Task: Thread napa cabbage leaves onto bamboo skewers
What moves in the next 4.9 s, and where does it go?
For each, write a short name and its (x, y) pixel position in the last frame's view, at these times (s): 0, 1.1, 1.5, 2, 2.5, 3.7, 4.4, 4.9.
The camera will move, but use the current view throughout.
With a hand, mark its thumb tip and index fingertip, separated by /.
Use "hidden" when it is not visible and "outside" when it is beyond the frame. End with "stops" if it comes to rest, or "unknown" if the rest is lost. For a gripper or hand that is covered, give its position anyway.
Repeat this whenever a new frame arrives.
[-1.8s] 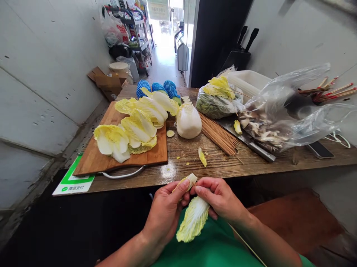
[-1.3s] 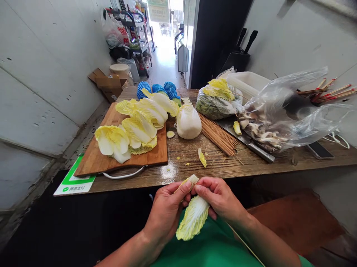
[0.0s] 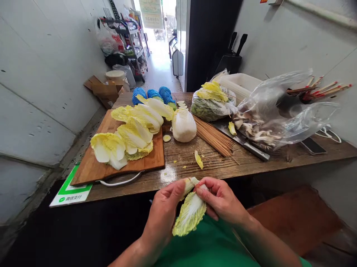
bamboo skewer: (233, 231) (200, 183) (201, 185) (205, 197) (206, 200) (234, 181) (210, 181) (209, 179)
large napa cabbage leaf: (190, 213) (188, 188) (188, 184) (190, 200) (193, 205) (223, 184) (201, 183) (200, 180)
narrow napa cabbage leaf: (187, 188) (184, 175) (183, 172) (187, 184) (187, 188) (220, 174) (197, 175) (196, 172)
tiny yellow cabbage leaf: (199, 159) (199, 159) (199, 159) (199, 159) (199, 159) (202, 153) (187, 164) (186, 163)
left hand: (186, 182)/(194, 179) (189, 174)/(190, 163) (195, 180)/(197, 174) (203, 192)/(201, 193) (206, 200)/(203, 196) (199, 156)/(199, 157) (193, 170)/(190, 167) (189, 171)/(186, 171)
right hand: (196, 189)/(196, 196) (197, 183)/(202, 194) (202, 185)/(201, 191) (205, 198)/(207, 208) (206, 201)/(209, 212) (237, 187)/(233, 193) (214, 186)/(211, 194) (211, 182)/(209, 190)

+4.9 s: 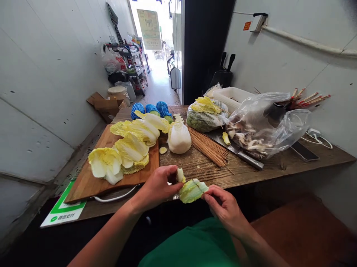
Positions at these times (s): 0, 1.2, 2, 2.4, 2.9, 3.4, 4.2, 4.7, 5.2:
bamboo skewer: (202, 191) (199, 196) (230, 238) (233, 240) (235, 243) (238, 245) (239, 246) (238, 246) (235, 238)
large napa cabbage leaf: (194, 193) (191, 216) (195, 225) (196, 224) (197, 226) (199, 228) (200, 232) (199, 233) (198, 222)
narrow napa cabbage leaf: (190, 185) (187, 204) (190, 207) (191, 207) (192, 208) (193, 209) (194, 211) (193, 211) (193, 202)
tiny yellow cabbage leaf: (181, 176) (179, 179) (187, 184) (188, 183) (189, 184) (191, 185) (192, 186) (193, 187) (189, 190)
left hand: (183, 183)/(180, 184) (184, 184)/(180, 181) (186, 182)/(185, 186) (186, 183)/(187, 186) (188, 184)/(188, 188) (194, 184)/(191, 194) (193, 187)/(189, 198) (195, 189)/(190, 199) (185, 176)/(194, 181)
right hand: (204, 194)/(203, 202) (200, 199)/(194, 199) (200, 197)/(194, 198) (201, 198)/(194, 196) (202, 199)/(195, 196) (203, 198)/(195, 191) (204, 200)/(196, 189) stops

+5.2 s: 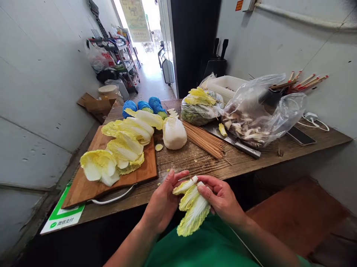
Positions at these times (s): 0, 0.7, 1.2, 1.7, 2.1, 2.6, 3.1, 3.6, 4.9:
bamboo skewer: (232, 229) (188, 180) (197, 200) (175, 186) (176, 190) (182, 186) (176, 198) (177, 199) (176, 208)
large napa cabbage leaf: (195, 217) (179, 194) (175, 175) (157, 170) (158, 174) (169, 177) (160, 195) (163, 196) (162, 210)
narrow napa cabbage leaf: (189, 198) (177, 181) (171, 166) (157, 159) (160, 161) (164, 156) (151, 171) (151, 174) (150, 200)
tiny yellow cabbage leaf: (185, 186) (172, 173) (169, 157) (154, 150) (157, 151) (162, 146) (147, 163) (147, 164) (151, 186)
left hand: (179, 173)/(190, 176) (171, 171)/(174, 165) (170, 174)/(172, 166) (168, 170)/(173, 171) (169, 172)/(170, 171) (153, 178)/(173, 170) (145, 176)/(157, 168) (158, 172)/(164, 171) (148, 189)/(150, 189)
right hand: (199, 186)/(192, 181) (189, 183)/(189, 188) (186, 181)/(185, 177) (175, 197)/(171, 203) (177, 201)/(170, 206) (182, 195)/(176, 197) (178, 206)/(173, 214) (177, 206)/(175, 213) (179, 218)/(177, 219)

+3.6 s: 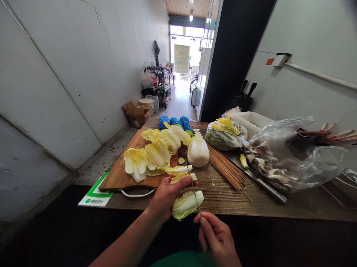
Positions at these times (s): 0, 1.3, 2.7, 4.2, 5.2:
bamboo skewer: (200, 211) (197, 220) (204, 207) (227, 249) (234, 253)
large napa cabbage leaf: (187, 204) (183, 217) (193, 219) (200, 239) (208, 243)
narrow napa cabbage leaf: (184, 179) (178, 202) (192, 201) (195, 215) (200, 217)
tiny yellow cabbage leaf: (179, 170) (180, 190) (189, 192) (191, 205) (196, 206)
pale folded napa cabbage leaf: (137, 160) (137, 160) (136, 159) (184, 186) (188, 187)
left hand: (193, 178)/(195, 180) (182, 190)/(181, 192) (142, 166)/(145, 163) (191, 184)/(193, 189) (194, 187)/(201, 190)
right hand: (201, 217)/(194, 225) (201, 230)/(194, 233) (205, 209)/(202, 219) (206, 210)/(206, 216) (210, 210)/(202, 205)

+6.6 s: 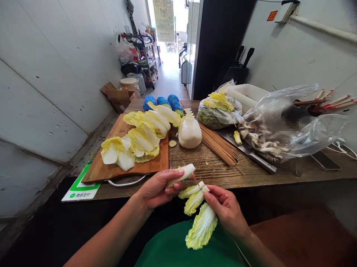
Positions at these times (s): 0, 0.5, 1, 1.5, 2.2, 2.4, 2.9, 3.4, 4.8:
bamboo skewer: (230, 234) (230, 235) (237, 236) (241, 241) (243, 237) (255, 234) (261, 228) (270, 230) (273, 235)
large napa cabbage leaf: (202, 226) (202, 226) (211, 239) (221, 250) (220, 248) (227, 246) (249, 254) (259, 258) (258, 259)
narrow napa cabbage leaf: (194, 202) (194, 203) (198, 212) (203, 226) (205, 221) (208, 218) (219, 232) (227, 240) (227, 242)
tiny yellow cabbage leaf: (189, 191) (190, 191) (191, 199) (196, 211) (203, 204) (204, 200) (209, 212) (215, 216) (215, 217)
pale folded napa cabbage leaf: (181, 174) (182, 177) (179, 186) (179, 203) (186, 203) (189, 203) (193, 221) (195, 226) (195, 230)
left hand: (184, 174)/(190, 174) (186, 176)/(193, 178) (187, 182)/(191, 188) (192, 196)/(193, 206) (198, 194)/(199, 205) (199, 194)/(201, 205) (201, 206)/(206, 217) (203, 214)/(208, 223) (205, 216)/(210, 228)
right hand: (204, 195)/(196, 188) (204, 194)/(196, 188) (207, 202)/(197, 197) (211, 215)/(199, 212) (210, 214)/(202, 204) (207, 204)/(204, 203) (213, 210)/(203, 210) (220, 217)/(205, 211) (219, 219)/(208, 220)

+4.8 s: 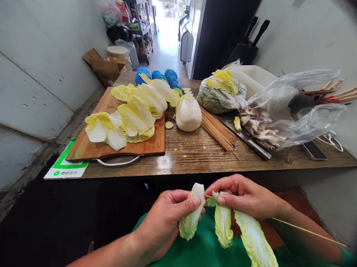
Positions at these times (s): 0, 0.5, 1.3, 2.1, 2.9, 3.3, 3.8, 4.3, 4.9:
bamboo skewer: (273, 218) (266, 219) (222, 186) (217, 171) (201, 155) (191, 154) (195, 157) (196, 159) (199, 162)
large napa cabbage leaf: (255, 240) (248, 241) (200, 197) (197, 176) (192, 137) (184, 135) (186, 136) (191, 138) (190, 142)
narrow napa cabbage leaf: (224, 223) (217, 226) (185, 181) (188, 166) (201, 121) (193, 122) (190, 124) (195, 126) (195, 131)
tiny yellow cabbage leaf: (213, 200) (210, 199) hidden (183, 161) (205, 114) (196, 113) (198, 117) (198, 120) (197, 123)
pale folded napa cabbage leaf: (191, 211) (194, 217) (171, 175) (173, 161) (203, 103) (195, 104) (197, 108) (199, 110) (200, 114)
left hand: (203, 199)/(206, 209) (205, 204)/(208, 215) (190, 171)/(189, 161) (191, 153)/(193, 153) (199, 171)/(197, 169) (192, 166)/(191, 172) (196, 167)/(196, 171) (197, 169)/(198, 174) (200, 171)/(200, 178)
right hand: (217, 202)/(204, 202) (214, 204)/(198, 199) (212, 186)/(212, 195) (209, 169)/(214, 181) (206, 146)/(193, 149) (199, 146)/(191, 147) (204, 122)/(197, 133) (206, 121)/(198, 129) (211, 123)/(206, 139)

